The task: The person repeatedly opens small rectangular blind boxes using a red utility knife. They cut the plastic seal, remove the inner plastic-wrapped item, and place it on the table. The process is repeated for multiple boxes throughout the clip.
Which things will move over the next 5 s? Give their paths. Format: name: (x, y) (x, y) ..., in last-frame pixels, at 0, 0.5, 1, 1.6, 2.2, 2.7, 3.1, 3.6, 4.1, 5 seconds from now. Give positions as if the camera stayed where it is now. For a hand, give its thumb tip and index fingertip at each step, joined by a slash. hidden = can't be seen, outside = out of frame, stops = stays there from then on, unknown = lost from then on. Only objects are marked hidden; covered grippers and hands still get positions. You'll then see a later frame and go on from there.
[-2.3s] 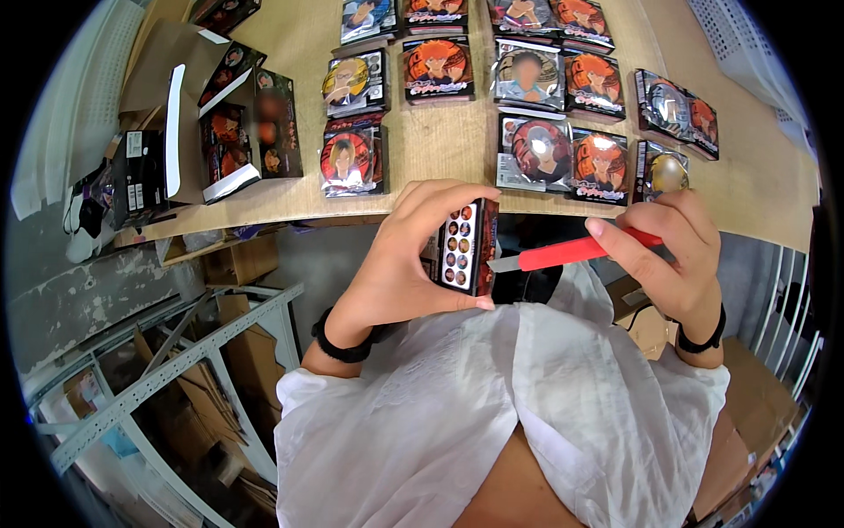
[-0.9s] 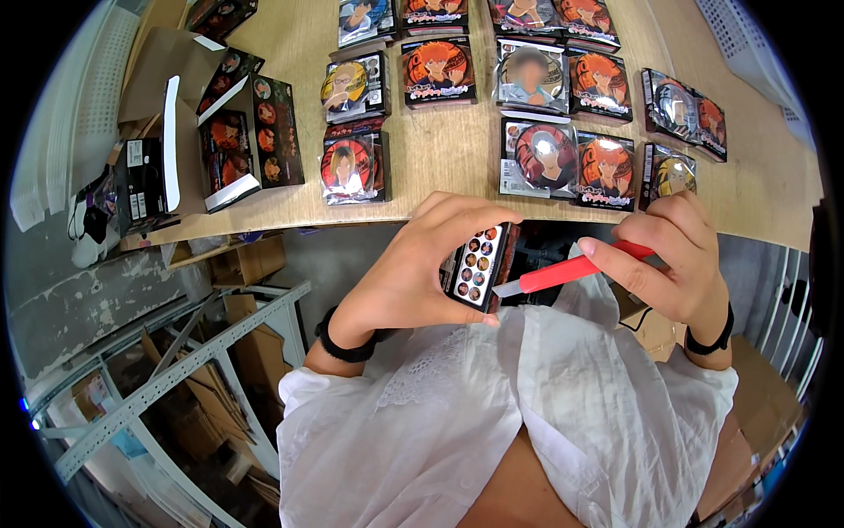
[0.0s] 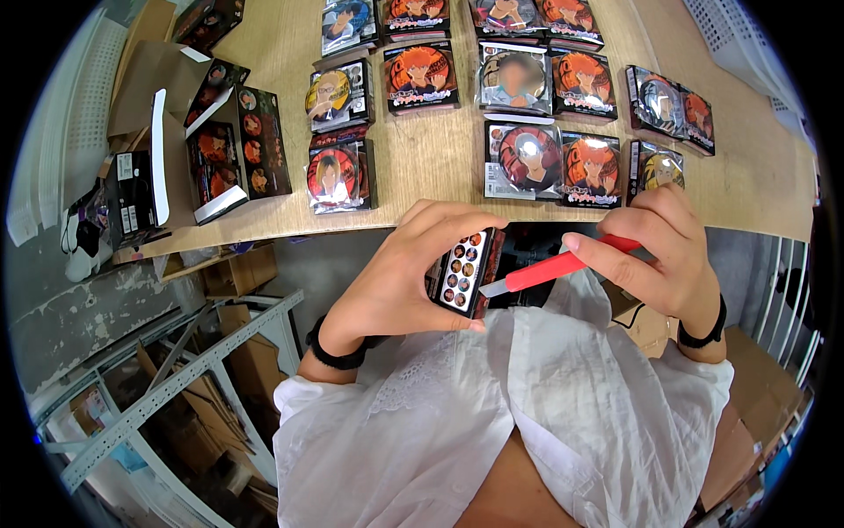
red utility knife: (562, 264) (559, 272) (570, 278) (571, 258) (757, 162) (738, 162) stops
small black and orange blind box: (467, 272) (470, 279) (473, 284) (479, 282) (455, 262) (474, 256) (492, 266) (491, 262) (516, 273) (481, 273)
left hand: (482, 330)/(499, 224) (485, 339)/(489, 233) (480, 344)/(497, 241) (482, 338)/(500, 236) (482, 310)/(466, 207) (496, 290)/(479, 200) (494, 278)/(505, 225) (486, 270)/(512, 225) (503, 277)/(532, 236) (498, 282)/(483, 237)
right hand: (598, 261)/(577, 241) (601, 267)/(577, 249) (600, 273)/(583, 257) (608, 258)/(585, 236) (755, 185)/(759, 169) (721, 198)/(725, 171) (526, 278)/(512, 203) (518, 279)/(507, 199) (541, 279)/(530, 202) (521, 289)/(515, 271)

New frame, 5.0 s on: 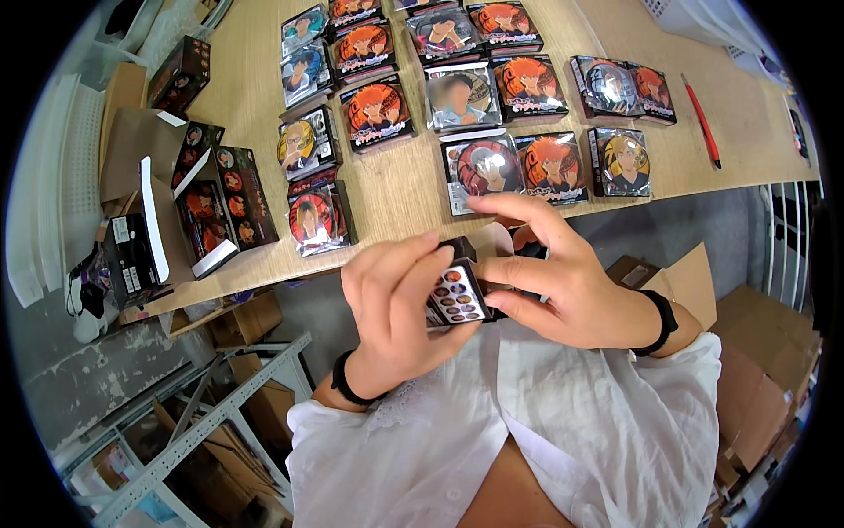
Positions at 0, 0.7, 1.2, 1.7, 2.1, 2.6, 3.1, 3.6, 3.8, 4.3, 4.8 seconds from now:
small black and orange blind box: (456, 288) (487, 284) (462, 282) (448, 291) (456, 291) (456, 303) (450, 301) (451, 323) (453, 324) (455, 341) (421, 341)
wrapped red badge with blond character: hidden hidden (525, 269) (430, 259) (438, 258) (432, 289) (431, 281) (432, 301) (434, 302) (437, 315) (403, 330)
left hand: (477, 293)/(447, 253) (494, 289)/(479, 254) (496, 332)/(485, 240) (403, 340)/(455, 231) (410, 346)/(462, 229) (395, 355)/(467, 244) (397, 332)/(467, 250) (421, 362)/(479, 277) (428, 381)/(474, 288) (431, 393)/(472, 278) (375, 382)/(475, 295)
right hand: (498, 295)/(487, 280) (506, 291)/(515, 283) (550, 266)/(582, 258) (484, 236)/(464, 237) (487, 232)/(467, 232) (487, 254)/(466, 259) (477, 260)/(452, 275) (473, 298)/(444, 307) (486, 272)/(438, 298) (484, 278)/(438, 307) (431, 334)/(447, 314)

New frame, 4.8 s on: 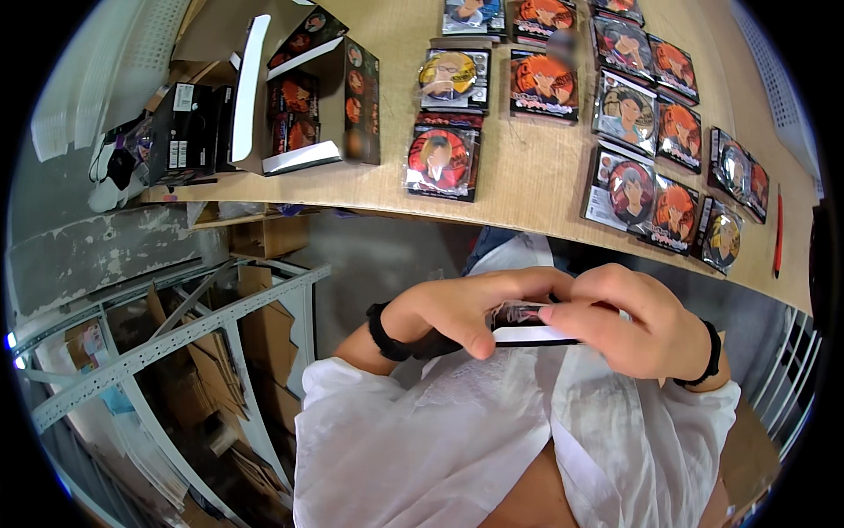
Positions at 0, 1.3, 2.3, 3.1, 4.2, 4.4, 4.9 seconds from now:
small black and orange blind box: (530, 331) (533, 290) (551, 291) (526, 261) (533, 179) stops
wrapped red badge with blond character: (520, 314) hidden (536, 246) (524, 237) (448, 162) (451, 164) (451, 157)
wrapped maroon badge with gray-haired character: (630, 191) (630, 191) (630, 191) (630, 191) hidden hidden (613, 199)
left hand: (490, 364)/(578, 302) (520, 373)/(562, 249) (525, 321)/(571, 260) (489, 256)/(528, 219) (446, 198)/(461, 165) (452, 206)/(467, 169) (506, 227)/(529, 193)
right hand: (557, 330)/(575, 315) (552, 315)/(551, 301) (559, 322)/(573, 292) (550, 302)/(541, 258) (557, 215)/(551, 172) (559, 227)/(547, 178) (611, 230)/(614, 219)

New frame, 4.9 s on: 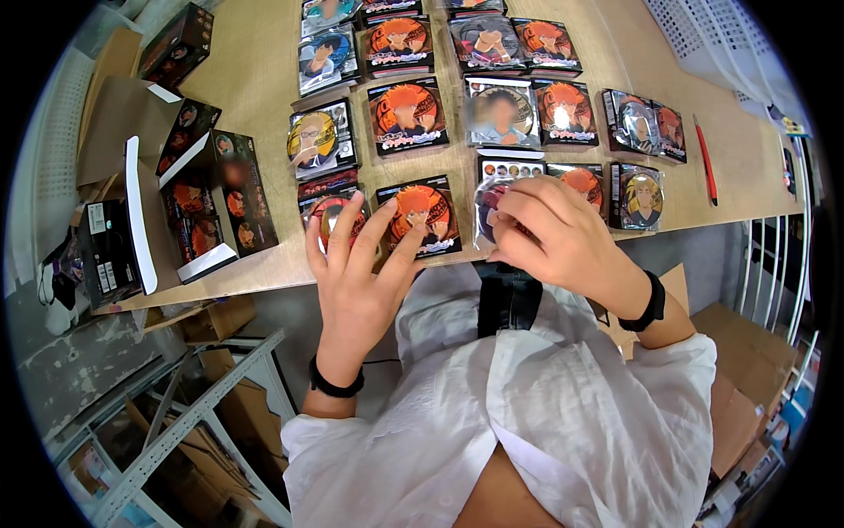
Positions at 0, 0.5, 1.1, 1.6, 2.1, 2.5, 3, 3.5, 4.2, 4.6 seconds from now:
red utility knife: (707, 162) (707, 162) (707, 162) (707, 162) (707, 162) (707, 162) (707, 162) (707, 162) (716, 163) (730, 169)
wrapped maroon badge with gray-haired character: (502, 210) (509, 196) (509, 190) (526, 185) (522, 196) stops
open black display carton: (215, 206) (215, 206) (215, 206) (215, 206) (215, 206) (215, 206) (206, 205) (211, 207) (216, 207) (231, 220)
left hand: (411, 266)/(419, 229) (410, 257)/(422, 221) (413, 256)/(425, 219) (407, 258)/(417, 227) (407, 255)/(421, 227) (403, 265)/(419, 236) (199, 254)/(181, 245) (198, 239)/(190, 233) (195, 243)/(185, 223) (193, 240)/(167, 203)
right hand: (512, 237)/(510, 228) (514, 252)/(526, 209) (504, 224)/(517, 190) (540, 222)/(521, 193) (531, 239)/(520, 213) (526, 239)/(516, 203) (549, 255)/(551, 232) (692, 206)/(699, 193) (715, 176)/(717, 169) (725, 191)/(718, 179)

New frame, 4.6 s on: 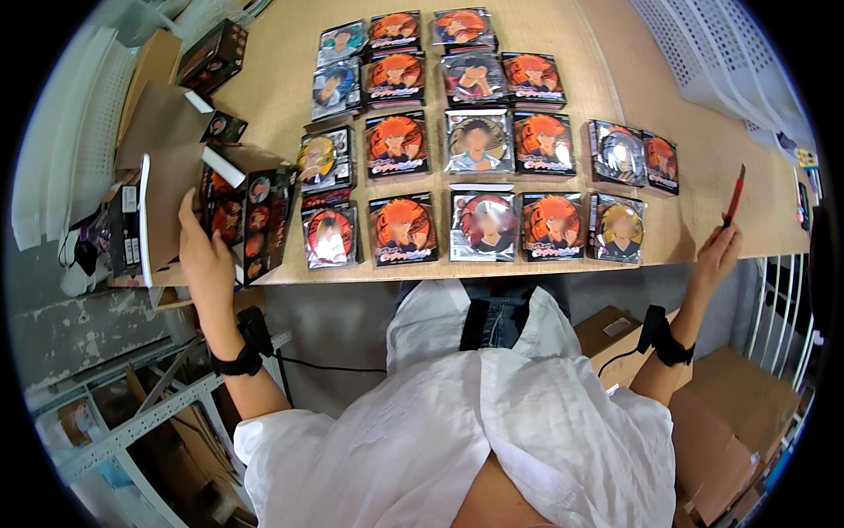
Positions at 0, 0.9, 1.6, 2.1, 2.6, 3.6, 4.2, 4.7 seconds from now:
red utility knife: (733, 205) (722, 204) (722, 205) (687, 228) (554, 233) (524, 314) (521, 310) (638, 245)
small black and orange blind box: (226, 215) (219, 219) (188, 211) (397, 301) (480, 296) (448, 293) (455, 302) (433, 303)
left hand: (213, 229)/(195, 195) (225, 239)/(207, 237) (175, 229)/(165, 235) (367, 295)/(349, 268) (493, 367)/(516, 253) (437, 309)/(461, 248) (445, 312)/(465, 255) (459, 337)/(456, 246)
right hand: (728, 228)/(721, 216) (718, 227)/(710, 221) (719, 230)/(710, 218) (644, 265)/(677, 226) (507, 313)/(530, 252) (545, 336)/(545, 286) (548, 326)/(543, 283) (656, 255)/(649, 224)

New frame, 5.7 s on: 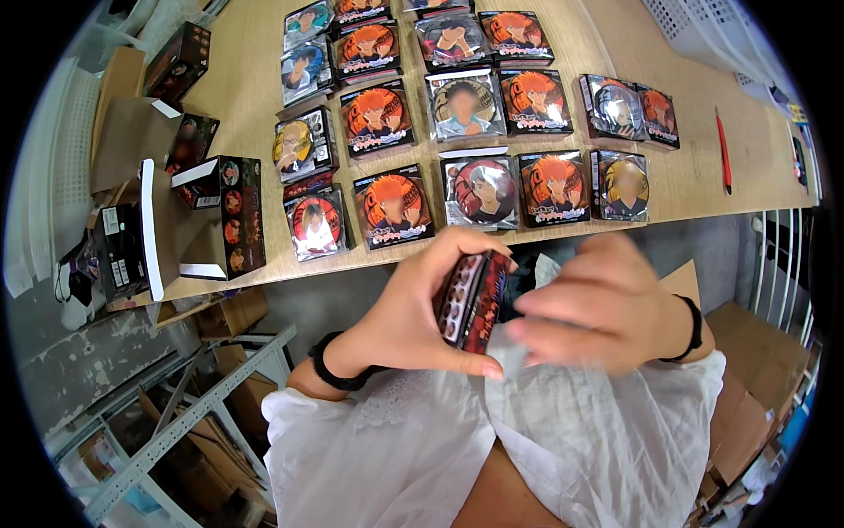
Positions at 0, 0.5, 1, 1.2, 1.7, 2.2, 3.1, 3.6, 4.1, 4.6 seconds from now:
small black and orange blind box: (473, 301) (469, 324) (469, 316) (456, 300) (456, 298) (452, 299) (458, 286) (498, 305) (470, 311) (495, 325)
wrapped gold character badge: hidden hidden hidden hidden hidden hidden hidden hidden (513, 301) (503, 278)
left hand: (499, 379)/(504, 250) (492, 393)/(501, 291) (486, 384)/(504, 279) (481, 371)/(481, 255) (484, 330)/(468, 253) (468, 299)/(461, 248) (462, 292)/(467, 241) (502, 318)/(508, 255) (507, 342)/(491, 251) (475, 399)/(520, 291)
right hand: (543, 338)/(530, 322) (496, 336)/(486, 323) (509, 348)/(510, 341) (515, 327)/(532, 337) (508, 320)/(480, 309) (504, 321)/(482, 305) (519, 317)/(483, 308) (530, 322)/(522, 318) (547, 320)/(528, 307) (505, 266)/(508, 246)

